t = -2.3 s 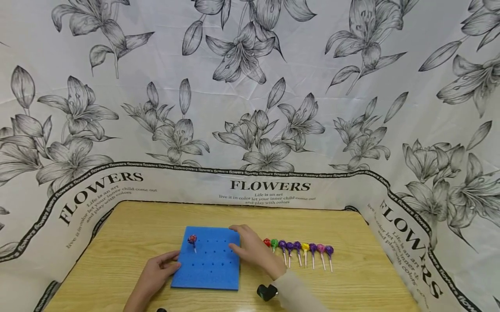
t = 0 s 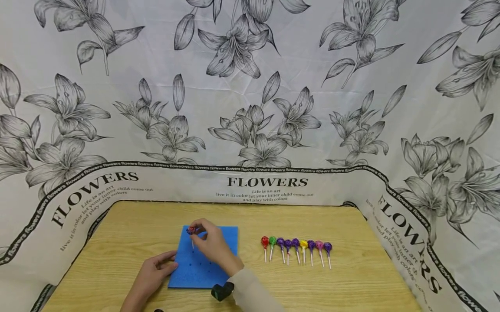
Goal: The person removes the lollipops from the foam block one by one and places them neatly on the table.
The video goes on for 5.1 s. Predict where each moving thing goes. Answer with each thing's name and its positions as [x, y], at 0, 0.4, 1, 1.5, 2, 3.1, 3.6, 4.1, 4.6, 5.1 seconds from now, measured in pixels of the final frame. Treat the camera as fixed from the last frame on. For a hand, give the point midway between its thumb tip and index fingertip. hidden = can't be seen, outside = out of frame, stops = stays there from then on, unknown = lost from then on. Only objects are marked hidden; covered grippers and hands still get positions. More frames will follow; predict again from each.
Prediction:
purple lollipop: [191, 232] [210, 229] [266, 228] [311, 234] [336, 237] [340, 248] [337, 248] stops
right hand: [199, 230] [217, 225] [273, 226] [318, 231] [342, 233] [346, 244] stops

